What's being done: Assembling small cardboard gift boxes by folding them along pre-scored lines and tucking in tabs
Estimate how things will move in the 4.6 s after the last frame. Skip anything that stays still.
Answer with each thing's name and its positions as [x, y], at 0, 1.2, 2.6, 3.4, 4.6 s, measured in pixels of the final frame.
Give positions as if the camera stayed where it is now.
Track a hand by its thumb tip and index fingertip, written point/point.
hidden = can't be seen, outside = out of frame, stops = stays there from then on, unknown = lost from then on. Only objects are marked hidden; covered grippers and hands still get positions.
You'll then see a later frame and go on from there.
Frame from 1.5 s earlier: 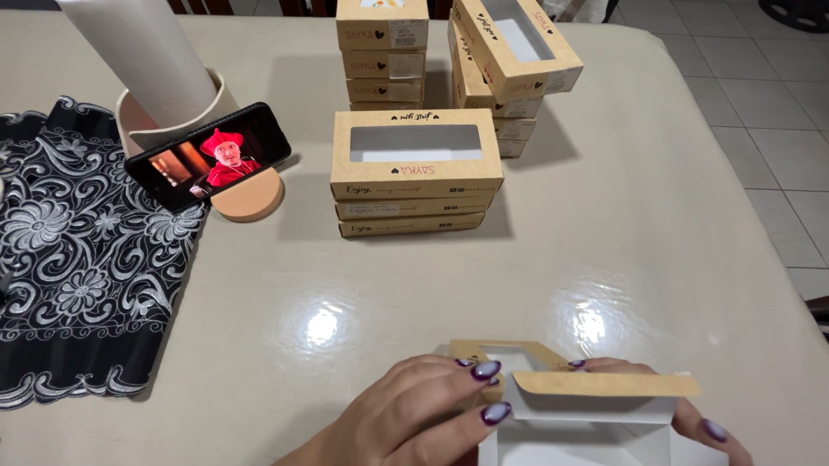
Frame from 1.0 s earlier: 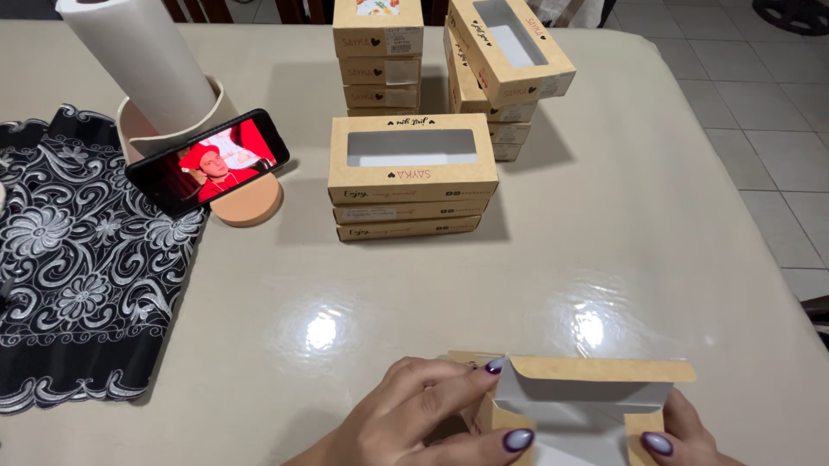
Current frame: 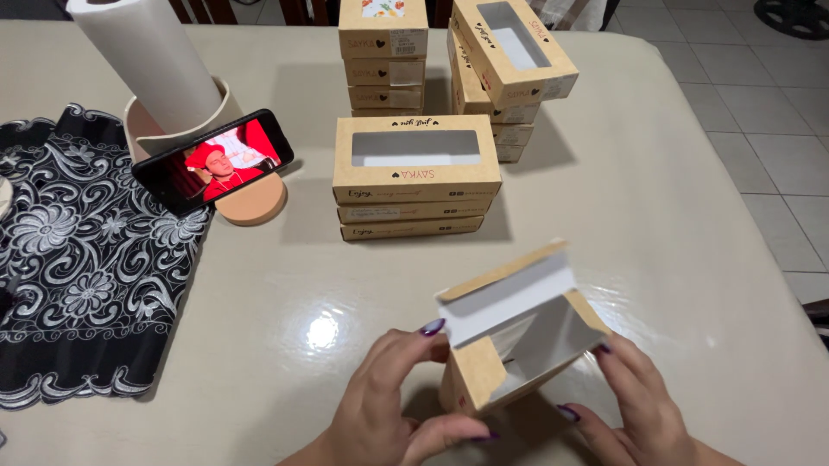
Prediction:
kraft cardboard gift box with window: [518, 343] [552, 399] [553, 392] [552, 391] [555, 369]
left hand: [484, 431]/[426, 338] [510, 439]/[533, 413] [529, 442]/[536, 415] [502, 462]/[534, 435] [495, 440]/[513, 413]
right hand: [575, 410]/[610, 356] [631, 437]/[605, 370] [662, 439]/[627, 375] outside/[636, 398] [650, 446]/[641, 411]

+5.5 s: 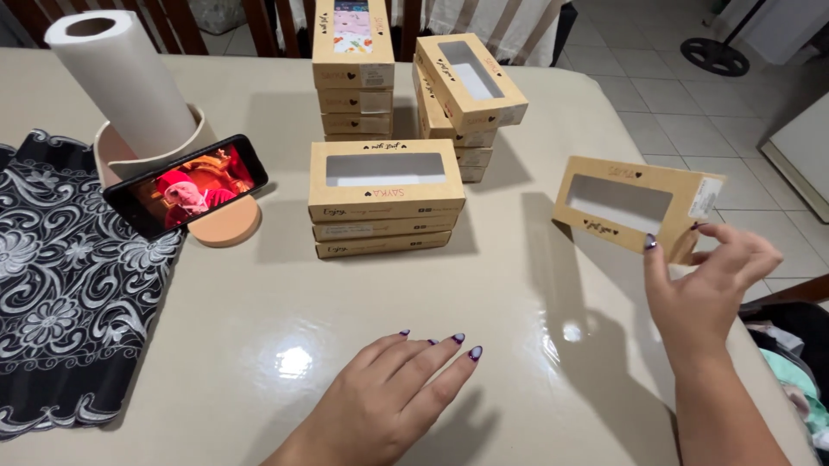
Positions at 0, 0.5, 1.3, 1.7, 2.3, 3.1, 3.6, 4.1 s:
kraft cardboard gift box with window: [635, 210] [601, 222] [581, 200] stops
kraft cardboard gift box with window: [386, 177] [386, 177] [386, 177] [378, 176] [439, 293] [501, 330] [497, 331] [505, 343]
left hand: [432, 388]/[468, 359] [436, 382]/[466, 360] [405, 378]/[416, 378] [380, 354]/[383, 362] [370, 311]/[342, 256] [415, 359]/[407, 331] [396, 359]/[412, 342] [412, 368]/[421, 352]
right hand: [661, 246]/[708, 226] [596, 283]/[605, 264] [502, 300]/[497, 265] [431, 227]/[431, 173] [513, 321]/[518, 301] [549, 338]/[555, 298] [550, 338]/[549, 301] [572, 333]/[563, 308]

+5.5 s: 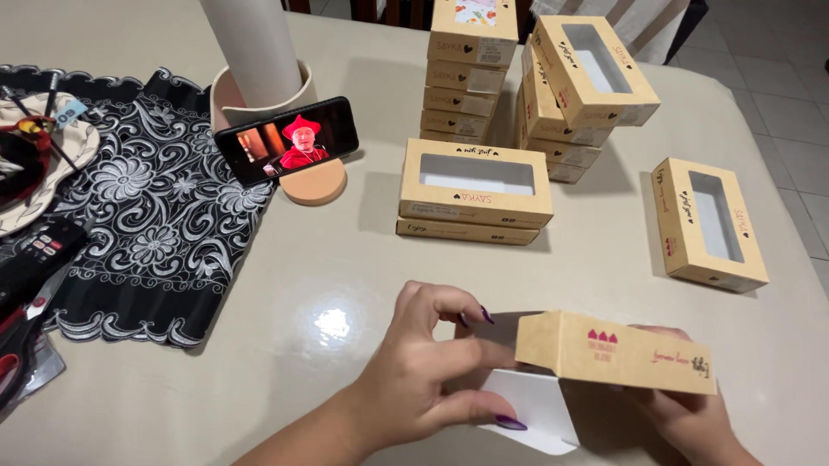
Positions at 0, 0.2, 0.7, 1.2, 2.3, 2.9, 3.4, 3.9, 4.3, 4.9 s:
kraft cardboard gift box with window: [602, 360] [587, 359] [577, 347] [563, 380] [595, 303] [575, 299] [572, 304] [591, 289] [553, 357] [522, 350]
left hand: [510, 412]/[509, 361] [497, 375]/[487, 364] [459, 359]/[470, 306] [484, 366]/[515, 352] [455, 311]/[464, 283] [473, 340]/[484, 310] [481, 366]/[486, 314] [487, 369]/[469, 289] [514, 373]/[535, 347] [508, 357]/[542, 339]
right hand: [630, 383]/[638, 336] [619, 398]/[624, 345] [655, 363]/[639, 320] [648, 377]/[636, 349] [662, 350]/[675, 304] [645, 324]/[612, 305] [634, 331]/[598, 315] [660, 333]/[634, 303] [622, 411]/[631, 361] [617, 420]/[638, 382]

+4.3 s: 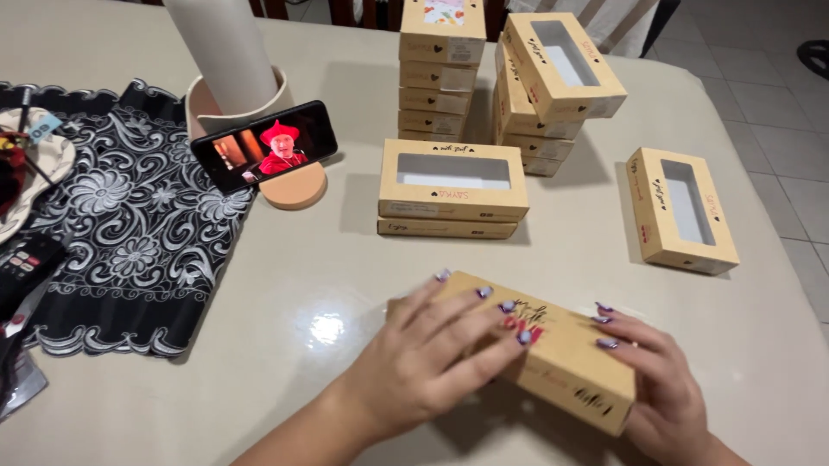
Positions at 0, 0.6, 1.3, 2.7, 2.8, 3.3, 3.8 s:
kraft cardboard gift box with window: [534, 347] [504, 342] [472, 355] [490, 382] [501, 386] [484, 366] [482, 370]
left hand: [495, 364]/[512, 337] [487, 348]/[520, 329] [489, 414]/[542, 341] [527, 428]/[562, 377] [528, 424]/[573, 389] [505, 416]/[538, 353] [496, 418]/[546, 361]
right hand: [604, 396]/[610, 347] [599, 405]/[617, 367] [566, 394]/[572, 320] [592, 397]/[579, 391] [595, 405]/[558, 381] [670, 342]/[635, 352] [620, 369]/[624, 395]

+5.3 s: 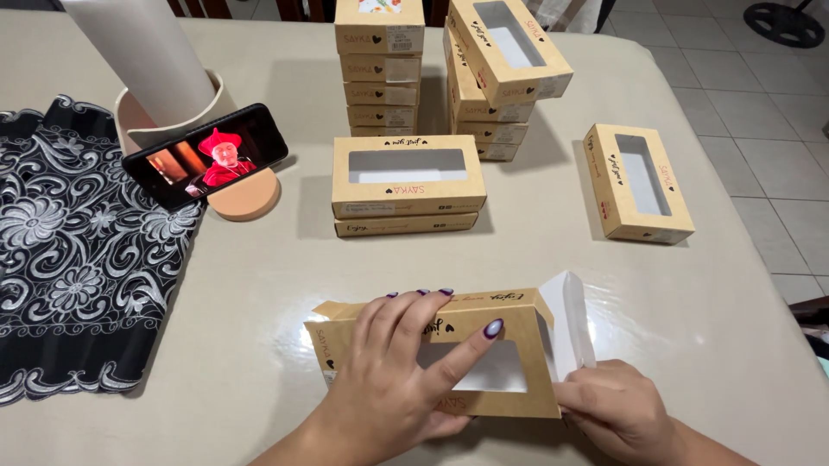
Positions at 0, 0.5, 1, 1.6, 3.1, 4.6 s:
kraft cardboard gift box with window: [451, 356] [433, 335] [440, 336] [443, 349] [449, 363] [477, 341]
left hand: [492, 403]/[489, 331] [463, 387]/[471, 316] [462, 392]/[464, 311] [466, 411]/[482, 327] [469, 382]/[526, 376] [478, 438]/[488, 431]
right hand: [565, 403]/[541, 394] [588, 398]/[553, 370] [561, 390]/[537, 366] [592, 413]/[589, 389] [571, 353]/[554, 330] [585, 421]/[617, 349]

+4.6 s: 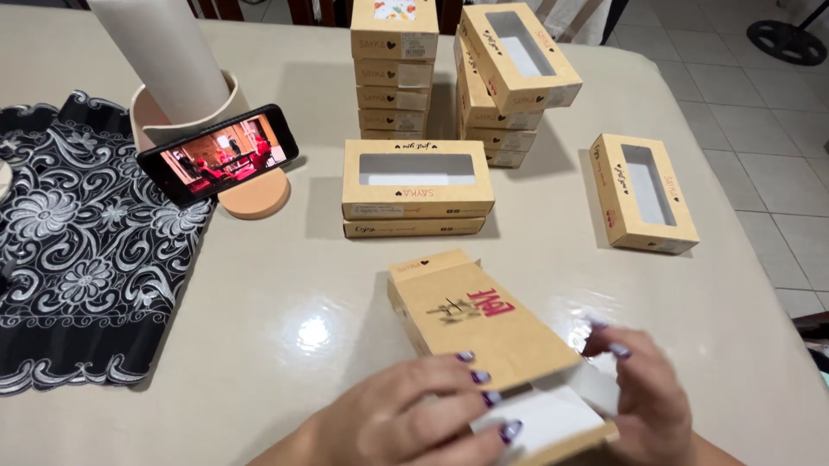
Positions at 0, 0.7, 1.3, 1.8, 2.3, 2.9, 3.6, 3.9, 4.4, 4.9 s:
kraft cardboard gift box with window: [486, 343] [529, 366] [517, 359] [504, 347] [505, 352] [519, 368] [533, 376] [535, 378] [530, 366] [529, 364]
left hand: [488, 437]/[499, 430] [484, 459]/[503, 387] [506, 423]/[499, 431] [505, 422]/[502, 427] [516, 436]/[517, 425] [486, 426]/[498, 419] [457, 424]/[466, 413] [458, 420]/[472, 381] [488, 416]/[521, 435] [487, 405]/[502, 414]
right hand: [591, 426]/[624, 355] [670, 403]/[605, 364] [605, 440]/[583, 397] [621, 418]/[619, 395] [609, 430]/[583, 368] [604, 445]/[608, 383] [628, 422]/[622, 381] [657, 405]/[595, 356] [635, 425]/[603, 354] [664, 453]/[640, 439]

